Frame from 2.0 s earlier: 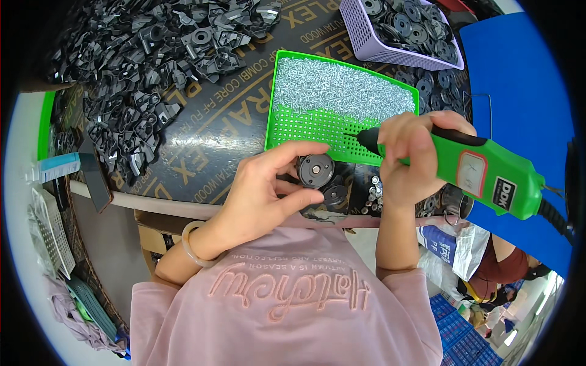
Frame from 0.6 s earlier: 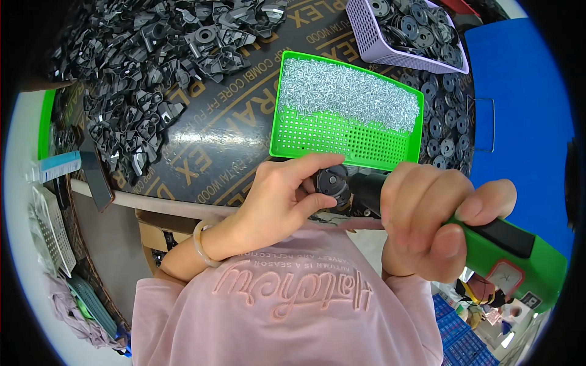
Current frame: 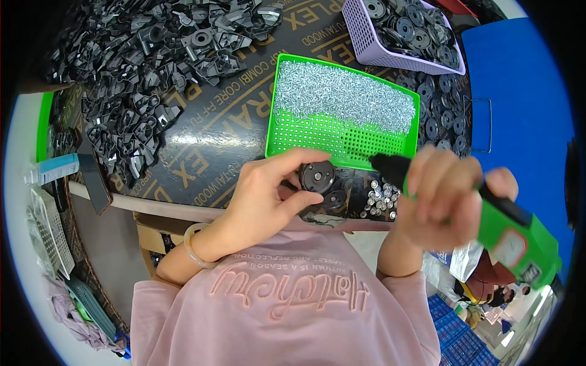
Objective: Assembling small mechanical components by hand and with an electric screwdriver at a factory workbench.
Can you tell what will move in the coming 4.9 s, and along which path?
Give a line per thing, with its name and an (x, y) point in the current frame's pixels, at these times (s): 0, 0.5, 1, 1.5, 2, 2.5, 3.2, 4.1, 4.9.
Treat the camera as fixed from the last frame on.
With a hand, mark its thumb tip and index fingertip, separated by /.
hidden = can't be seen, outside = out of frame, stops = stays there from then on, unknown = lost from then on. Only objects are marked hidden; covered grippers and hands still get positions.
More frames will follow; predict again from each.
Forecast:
green electric screwdriver: (476, 212) (448, 166) (471, 250) (452, 271) (461, 272) (467, 204) (440, 183) (471, 240) (456, 253)
black round plastic assembly: (318, 177) (315, 165) (316, 167) (317, 174) (258, 216) hidden hidden hidden hidden
black round plastic assembly: hidden hidden hidden hidden (277, 184) (277, 184) (267, 194) (305, 176) (315, 181)
left hand: (312, 196)/(323, 156) (316, 189)/(316, 144) (314, 191)/(319, 144) (312, 198)/(320, 151) (248, 240)/(264, 199) (206, 212)/(197, 195) (270, 189)/(262, 157) (303, 197)/(307, 155) (308, 201)/(319, 158)
right hand: (471, 204)/(493, 171) (416, 129)/(443, 120) (476, 268)/(504, 227) (422, 284)/(457, 242) (459, 313)/(492, 258) (462, 190)/(480, 155) (419, 157)/(442, 143) (478, 246)/(500, 199) (439, 262)/(460, 226)

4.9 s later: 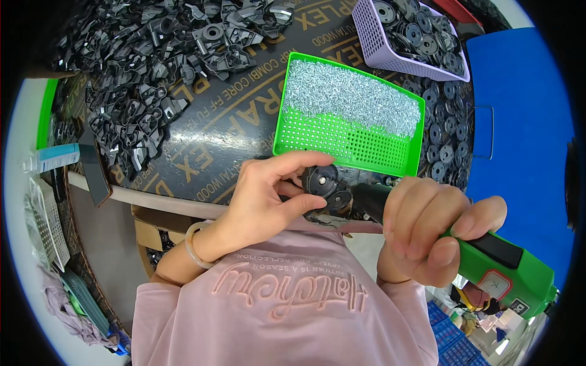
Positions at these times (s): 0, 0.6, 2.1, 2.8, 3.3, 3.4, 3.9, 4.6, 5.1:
green electric screwdriver: (465, 249) (460, 161) (464, 246) (452, 163) (481, 237) (472, 254) (459, 263) (486, 219) (455, 198)
black round plastic assembly: (321, 180) (314, 172) (327, 191) (316, 176) (322, 172) (325, 173) (323, 182) (164, 227) hidden
left hand: (313, 200)/(326, 158) (312, 196)/(316, 152) (318, 209)/(334, 170) (314, 198)/(319, 156) (318, 195)/(323, 152) (320, 196)/(326, 152) (315, 204)/(328, 160) (157, 248)/(160, 221) (307, 199)/(299, 177)
right hand: (449, 258)/(469, 223) (434, 123)/(456, 114) (442, 262)/(467, 217) (418, 123)/(444, 117) (484, 256)/(505, 209) (467, 285)/(495, 232) (428, 278)/(462, 233) (493, 229)/(507, 189) (428, 169)/(453, 155)

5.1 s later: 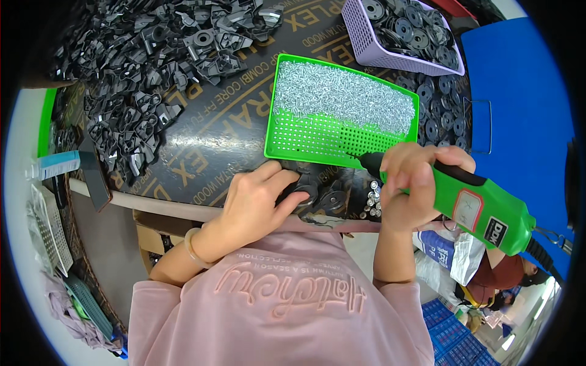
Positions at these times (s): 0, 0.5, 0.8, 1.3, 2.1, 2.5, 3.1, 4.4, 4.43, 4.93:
green electric screwdriver: (451, 195) (446, 197) (446, 193) (468, 238) (445, 259) (445, 259) (439, 264) (469, 199) (470, 207) (446, 256)
black round plastic assembly: (305, 193) (294, 199) (299, 190) (304, 185) (309, 188) (312, 189) (313, 190) (313, 184) (310, 185) (319, 193)
left hand: (303, 200)/(295, 178) (292, 194)/(294, 172) (301, 206)/(306, 168) (308, 207)/(312, 164) (307, 207)/(315, 166) (312, 208)/(320, 166) (314, 209)/(323, 169) (316, 205)/(315, 165) (315, 205)/(315, 165) (315, 213)/(323, 173)
right hand: (421, 166)/(448, 151) (418, 166)/(447, 152) (417, 160)/(445, 147) (473, 250)/(493, 203) (429, 274)/(460, 226) (432, 274)/(459, 230) (412, 272)/(443, 242) (443, 168)/(468, 146) (458, 193)/(480, 161) (429, 274)/(463, 220)

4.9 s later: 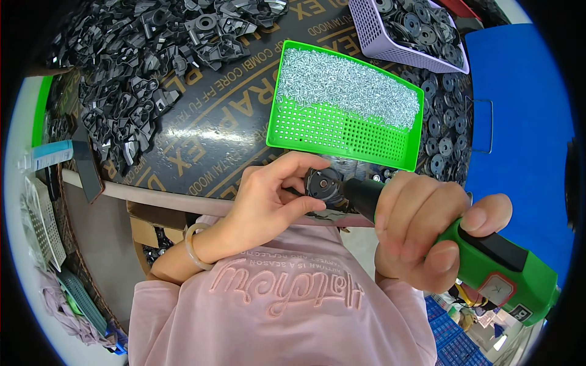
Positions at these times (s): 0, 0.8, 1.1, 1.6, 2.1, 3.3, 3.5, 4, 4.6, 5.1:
green electric screwdriver: (462, 251) (470, 242) (467, 192) (452, 183) (446, 274) (484, 247) (489, 225) (459, 187) (457, 188) (459, 253)
black round plastic assembly: (324, 184) (325, 193) (318, 182) (313, 180) (318, 183) (189, 235) (152, 219) hidden hidden hidden
black round plastic assembly: (336, 193) (336, 193) (336, 193) (336, 193) (336, 193) (336, 193) (336, 193) (334, 192) (312, 193) (318, 184)
left hand: (315, 206)/(325, 164) (314, 212)/(327, 173) (313, 204)/(317, 165) (310, 201)/(313, 163) (313, 204)/(319, 165) (189, 256)/(196, 215) (152, 251)/(150, 216) (333, 202)/(330, 182) (308, 196)/(315, 175) (309, 209)/(320, 163)
right hand: (446, 269)/(479, 214) (461, 260)/(487, 211) (448, 170)/(474, 149) (420, 148)/(448, 138) (424, 297)/(469, 247) (498, 272)/(515, 232) (506, 246)/(521, 198) (433, 158)/(454, 142) (440, 166)/(457, 143) (454, 282)/(482, 232)

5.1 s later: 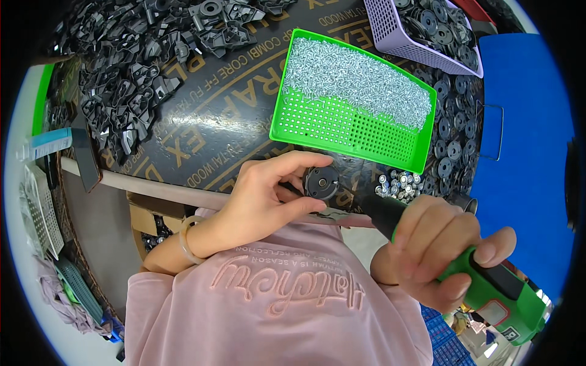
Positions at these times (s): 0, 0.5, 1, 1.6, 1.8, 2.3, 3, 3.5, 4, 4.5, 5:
green electric screwdriver: (465, 271) (459, 272) (460, 269) (473, 261) (465, 202) (462, 200) (463, 277) (455, 279) (463, 192) (461, 194) (459, 281)
black round plastic assembly: (322, 183) (320, 182) (321, 186) (320, 181) (322, 184) (325, 189) (334, 198) (331, 198) (322, 188) (321, 180) (324, 182)
left hand: (311, 206)/(324, 159) (308, 206)/(322, 161) (313, 205)/(327, 165) (311, 202)/(326, 161) (313, 206)/(324, 158) (318, 210)/(324, 156) (321, 218)/(333, 165) (320, 217)/(331, 166) (314, 215)/(325, 170) (319, 205)/(325, 159) (319, 204)/(330, 161)
right hand: (456, 301)/(490, 252) (440, 296)/(476, 249) (440, 292)/(469, 249) (464, 272)/(492, 225) (449, 182)/(471, 156) (437, 168)/(459, 150) (437, 305)/(475, 251) (427, 297)/(467, 252) (432, 163)/(459, 143) (433, 165)/(464, 148) (432, 310)/(479, 260)

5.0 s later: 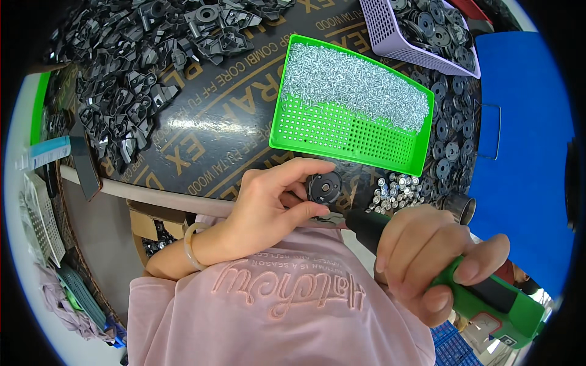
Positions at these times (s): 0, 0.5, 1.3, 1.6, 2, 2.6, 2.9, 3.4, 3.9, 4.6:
green electric screwdriver: (456, 285) (451, 293) (497, 265) (508, 227) (510, 214) (516, 200) (516, 208) (506, 242) (487, 253) (499, 230)
black round plastic assembly: (325, 188) (329, 189) (203, 239) hidden hidden hidden hidden hidden hidden hidden
left hand: (319, 209)/(330, 167) (324, 208)/(333, 169) (200, 256)/(214, 225) (129, 229)/(123, 212) (93, 172)/(75, 165) (311, 275)/(316, 233) (455, 311)/(439, 305) (409, 297)/(420, 298) (276, 252)/(299, 235) (354, 212)/(360, 201)
right hand: (430, 313)/(475, 266) (414, 311)/(457, 271) (504, 285)/(524, 243) (516, 210)/(524, 191) (516, 189)/(523, 181) (519, 178)/(531, 173) (513, 188)/(523, 181) (512, 238)/(542, 238) (463, 223)/(468, 220) (400, 208)/(410, 201)

